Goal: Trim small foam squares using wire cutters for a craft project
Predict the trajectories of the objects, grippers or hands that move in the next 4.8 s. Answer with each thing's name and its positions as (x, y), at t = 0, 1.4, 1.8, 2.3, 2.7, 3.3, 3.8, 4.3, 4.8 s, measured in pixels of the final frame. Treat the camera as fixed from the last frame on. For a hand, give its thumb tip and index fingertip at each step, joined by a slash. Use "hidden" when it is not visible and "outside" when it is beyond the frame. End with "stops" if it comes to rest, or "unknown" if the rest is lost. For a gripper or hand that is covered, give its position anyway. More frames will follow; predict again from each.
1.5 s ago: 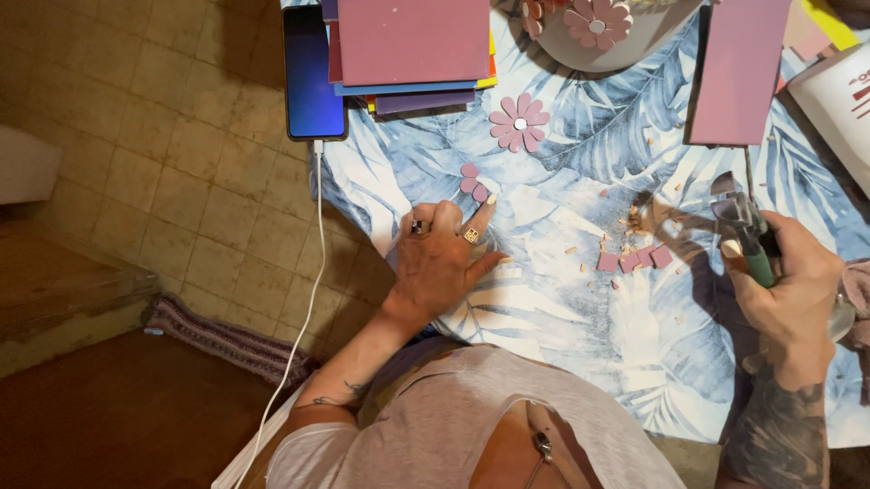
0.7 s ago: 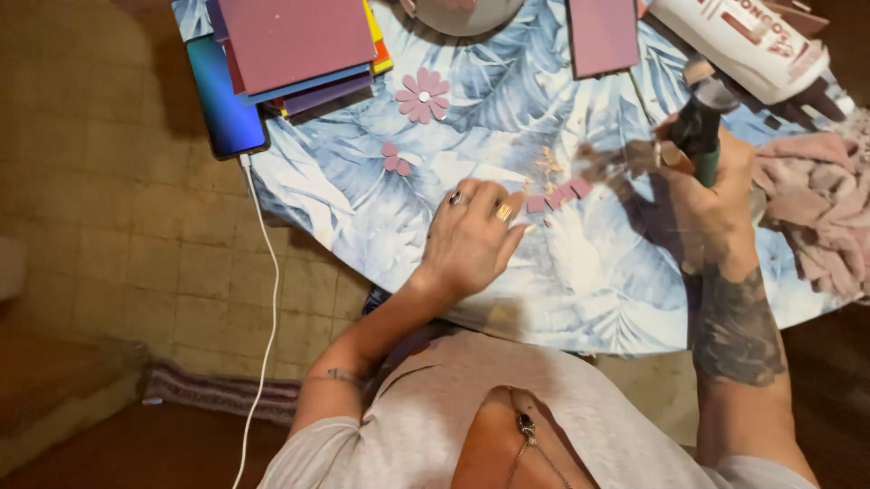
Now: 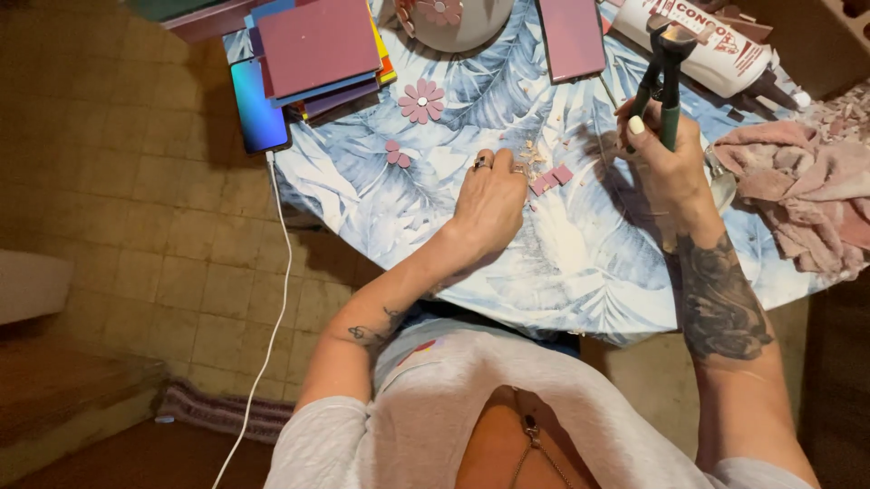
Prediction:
green-handled cutters: (665, 79) (626, 113) (591, 128) (587, 131) stops
small pink craft piece: hidden (548, 91) (546, 96) (546, 102) (543, 102) (542, 102) (540, 96) (541, 106) (540, 107)
left hand: (502, 199)/(512, 192) (543, 85)/(552, 64) (541, 83)/(545, 71) (541, 93)/(546, 79) (540, 97)/(541, 84) (541, 98)/(542, 87) (537, 94)/(542, 80) (543, 105)/(547, 93) (536, 102)/(537, 96)
right hand: (632, 122)/(619, 117) (618, 147)/(624, 120) (613, 160)/(620, 124) (608, 159)/(618, 132) (604, 154)/(615, 139) (606, 163)/(616, 142) (603, 154)/(610, 121) (604, 156)/(613, 134) (601, 152)/(611, 121)

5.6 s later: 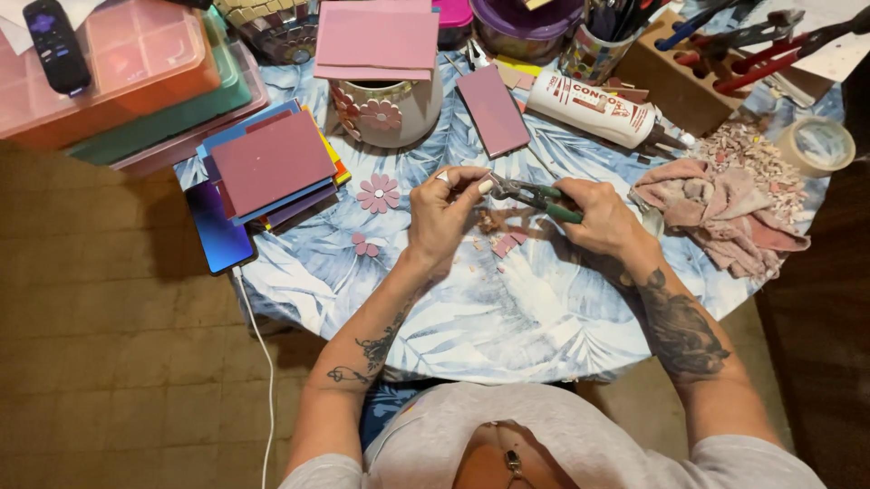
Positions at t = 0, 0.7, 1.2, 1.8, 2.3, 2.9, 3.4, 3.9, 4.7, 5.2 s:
green-handled cutters: (534, 196) (533, 198) (533, 196) (533, 200) (529, 203) (529, 209) (526, 214) (527, 216) (528, 222) (533, 205)
small pink craft piece: (491, 182) (488, 183) (489, 182) (487, 188) (486, 191) (487, 198) (486, 205) (485, 208) (490, 216) (492, 191)
left hand: (485, 182)/(485, 174) (483, 184)/(486, 173) (483, 183)/(490, 170) (479, 185)/(485, 200) (480, 188)/(482, 200) (482, 194)/(481, 206) (482, 205)/(475, 213) (481, 205)/(476, 215) (484, 215)/(474, 222) (484, 190)/(489, 205)

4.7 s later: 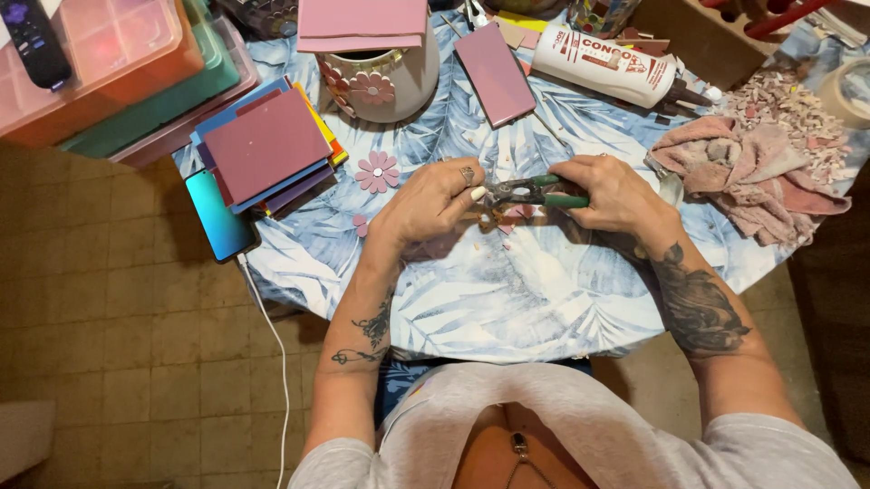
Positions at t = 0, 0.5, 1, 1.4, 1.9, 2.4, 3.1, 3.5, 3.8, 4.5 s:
green-handled cutters: (531, 193) (536, 174) (536, 172) (536, 173) (533, 180) (532, 181) (530, 187) (528, 192) (529, 192) (535, 179)
small pink craft piece: (487, 190) (485, 163) (486, 162) (484, 163) (483, 172) (482, 172) (479, 181) (481, 188) (482, 188) (492, 166)
left hand: (480, 189)/(471, 197) (476, 163)/(484, 179) (479, 160)/(479, 178) (477, 165)/(483, 183) (476, 173)/(471, 187) (476, 173)/(471, 188) (475, 178)/(468, 194) (477, 187)/(468, 198) (479, 188)/(471, 199) (484, 164)/(486, 183)

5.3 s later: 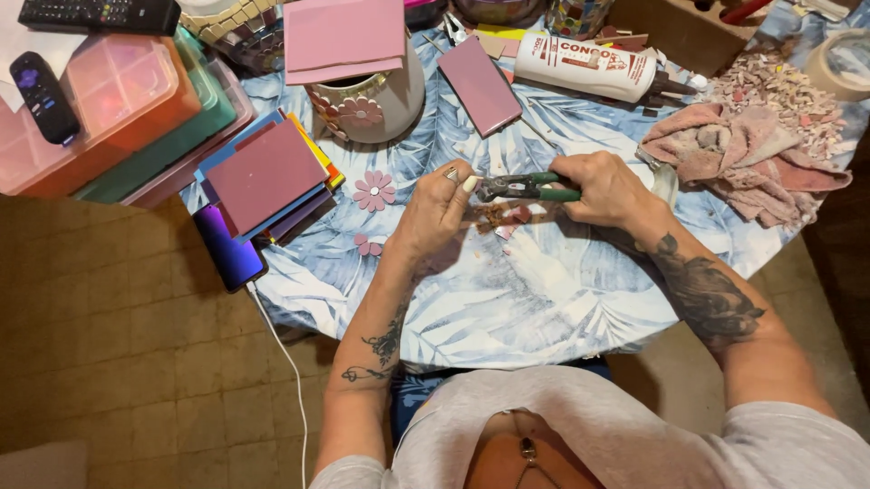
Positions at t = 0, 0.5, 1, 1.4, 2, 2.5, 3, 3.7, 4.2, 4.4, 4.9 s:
right hand: (548, 192)/(558, 187) (547, 195)/(542, 170) (544, 190)/(544, 176) (545, 191)/(542, 169) (548, 193)/(550, 174) (550, 188)/(545, 169) (547, 190)/(543, 172) (542, 189)/(562, 187) (546, 195)/(539, 170) (546, 194)/(539, 171) (541, 192)/(557, 190)

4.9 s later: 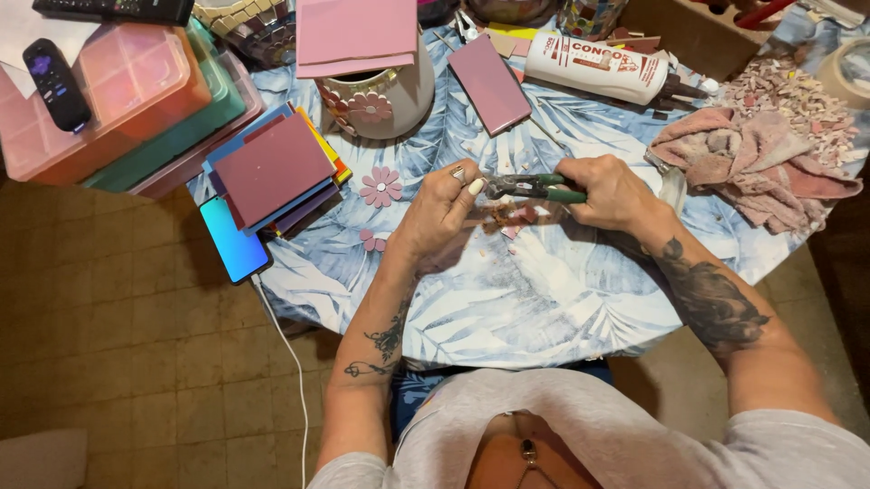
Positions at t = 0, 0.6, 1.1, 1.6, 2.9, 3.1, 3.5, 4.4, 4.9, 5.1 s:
green-handled cutters: (531, 187) (530, 187) (534, 186) (556, 169) (572, 160) (560, 171) (585, 138) (569, 181) (579, 173) (579, 173)
small pink craft piece: (483, 182) (484, 182) (485, 180) (486, 181) (510, 194) (518, 194) (508, 179) (380, 268) (377, 245) (373, 240)
left hand: (477, 181)/(476, 195) (479, 182)/(477, 195) (477, 178)/(479, 194) (486, 182)/(486, 196) (506, 198)/(513, 174) (512, 200)/(520, 177) (505, 198)/(512, 166) (380, 269)/(377, 270) (372, 249)/(389, 247) (369, 250)/(373, 246)
right hand: (549, 194)/(564, 192) (554, 200)/(545, 172) (554, 190)/(560, 182) (563, 189)/(550, 161) (530, 191)/(532, 174) (528, 196)/(530, 173) (550, 171)/(549, 152) (553, 207)/(567, 152) (450, 234)/(443, 205) (378, 250)/(372, 236)

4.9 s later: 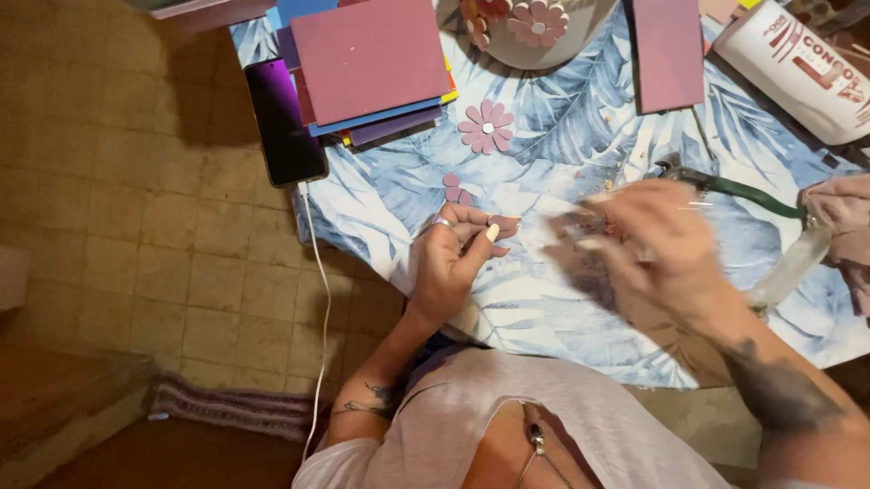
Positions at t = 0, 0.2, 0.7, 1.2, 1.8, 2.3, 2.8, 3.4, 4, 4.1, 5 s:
small pink craft piece: (495, 221) (491, 214) (468, 178) (464, 168) stops
left hand: (493, 227)/(506, 228) (481, 223)/(482, 217) (428, 190)/(438, 176) (437, 195)/(433, 159) (445, 200)/(433, 159) (443, 200)/(433, 159) (427, 199)/(429, 184) (431, 200)/(431, 182) (433, 201)/(433, 183) (433, 201)/(433, 183) (442, 222)/(520, 220)
right hand: (592, 242)/(597, 204) (498, 230)/(496, 211) (474, 178)/(476, 166) (466, 170)/(465, 156) (459, 169)/(457, 155) (457, 171)/(457, 157) (461, 194)/(465, 175) (458, 195)/(464, 180) (457, 195)/(466, 181) (459, 195)/(465, 180) (514, 310)/(496, 237)

